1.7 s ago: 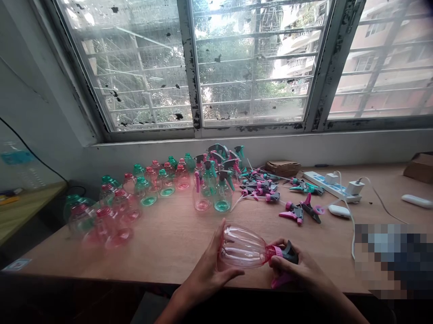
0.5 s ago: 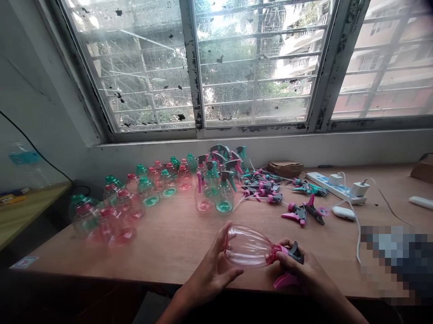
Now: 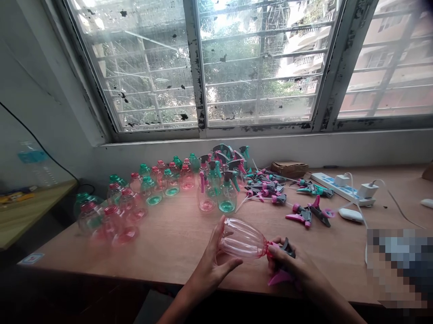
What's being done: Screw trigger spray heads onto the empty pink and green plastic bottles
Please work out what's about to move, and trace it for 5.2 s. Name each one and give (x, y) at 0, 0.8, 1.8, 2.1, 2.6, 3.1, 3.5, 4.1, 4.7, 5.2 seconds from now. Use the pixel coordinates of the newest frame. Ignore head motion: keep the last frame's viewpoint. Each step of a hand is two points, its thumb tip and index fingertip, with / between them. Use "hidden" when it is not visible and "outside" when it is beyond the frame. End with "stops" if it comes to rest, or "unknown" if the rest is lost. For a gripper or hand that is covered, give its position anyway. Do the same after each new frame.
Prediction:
pink ribbed plastic bottle: (242, 238) (244, 243) (245, 243) (243, 245) (243, 246) (246, 245) (245, 245) (244, 245) (245, 246) (244, 248)
left hand: (241, 260)/(223, 217) (243, 263)/(229, 221) (243, 264)/(225, 218) (245, 269)/(223, 217) (242, 266)/(223, 219) (242, 266)/(223, 220) (244, 270)/(224, 219) (240, 265)/(225, 220) (241, 268)/(224, 221) (243, 273)/(223, 219)
right hand: (268, 245)/(270, 253) (272, 248)/(272, 252) (272, 249)/(272, 247) (270, 253)/(271, 250) (271, 252)/(271, 248) (272, 252)/(273, 249) (272, 253)/(272, 250) stops

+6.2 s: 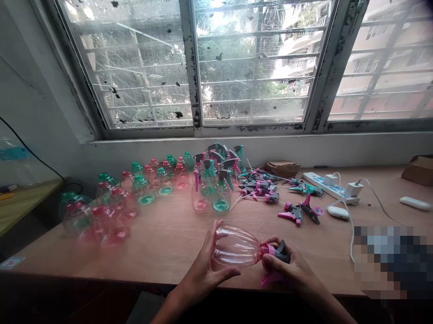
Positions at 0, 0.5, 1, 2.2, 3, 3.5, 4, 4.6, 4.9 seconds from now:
left hand: (238, 270)/(219, 218) (235, 268)/(219, 219) (235, 267)/(219, 218) (236, 264)/(218, 217) (237, 264)/(220, 220) (236, 264)/(220, 221) (234, 262)/(219, 219) (234, 261)/(220, 220) (237, 269)/(218, 220)

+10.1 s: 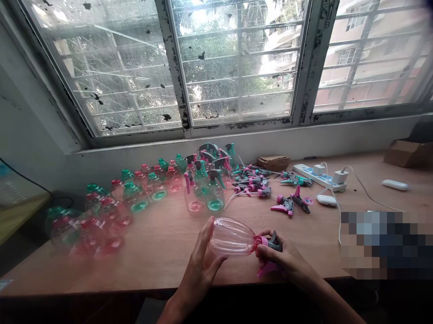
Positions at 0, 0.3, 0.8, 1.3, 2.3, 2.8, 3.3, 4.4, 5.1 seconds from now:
left hand: (223, 254)/(212, 221) (226, 255)/(213, 220) (226, 258)/(213, 221) stops

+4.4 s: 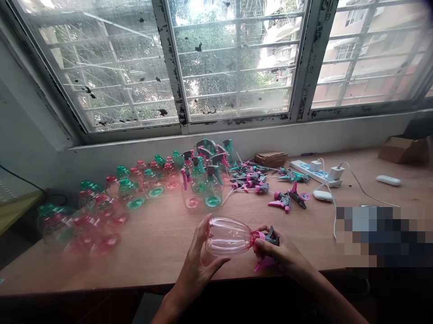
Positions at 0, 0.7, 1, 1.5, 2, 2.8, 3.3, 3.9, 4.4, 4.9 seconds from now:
pink ribbed plastic bottle: (229, 235) (228, 235) (228, 236) (230, 239) (231, 234) (232, 234) (231, 234) (235, 253) (223, 268) (225, 239)
pink and grey trigger spray head: (269, 239) (268, 240) (269, 241) (269, 241) (270, 240) (270, 242) (270, 241) (275, 250) (272, 266) (269, 223)
left hand: (226, 255)/(209, 217) (227, 255)/(209, 217) (224, 254)/(208, 217) (225, 260)/(208, 219) (224, 256)/(209, 218) (221, 251)/(212, 219) (220, 254)/(213, 220) (226, 282)/(213, 229) (209, 275)/(208, 237) (215, 253)/(213, 224)
right hand: (255, 240)/(255, 237) (253, 243)/(253, 239) (254, 240)/(254, 239) (254, 241)/(255, 238) (256, 240)/(256, 237) (256, 238)/(258, 240) (257, 236)/(259, 242) (261, 240)/(260, 246) (257, 263)/(256, 264) (272, 227)/(264, 223)

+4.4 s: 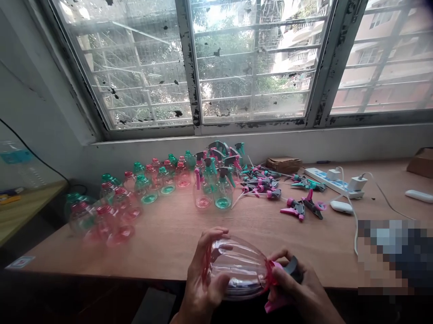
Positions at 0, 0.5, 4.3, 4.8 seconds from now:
pink ribbed plastic bottle: (238, 268) (240, 240) (241, 190) (241, 190)
pink and grey trigger spray head: (288, 273) (287, 227) (245, 169) (245, 169)
pink ribbed plastic bottle: (114, 227) (114, 227) (240, 245) (241, 236)
pink and grey trigger spray head: (313, 206) (313, 206) (274, 248) (275, 237)
left hand: (225, 273)/(223, 236) (228, 253)/(226, 224) (244, 257)/(240, 224) (245, 258)/(239, 225)
right hand: (272, 268)/(269, 269) (288, 232)/(279, 228) (269, 253)/(264, 222) (277, 244)/(261, 252)

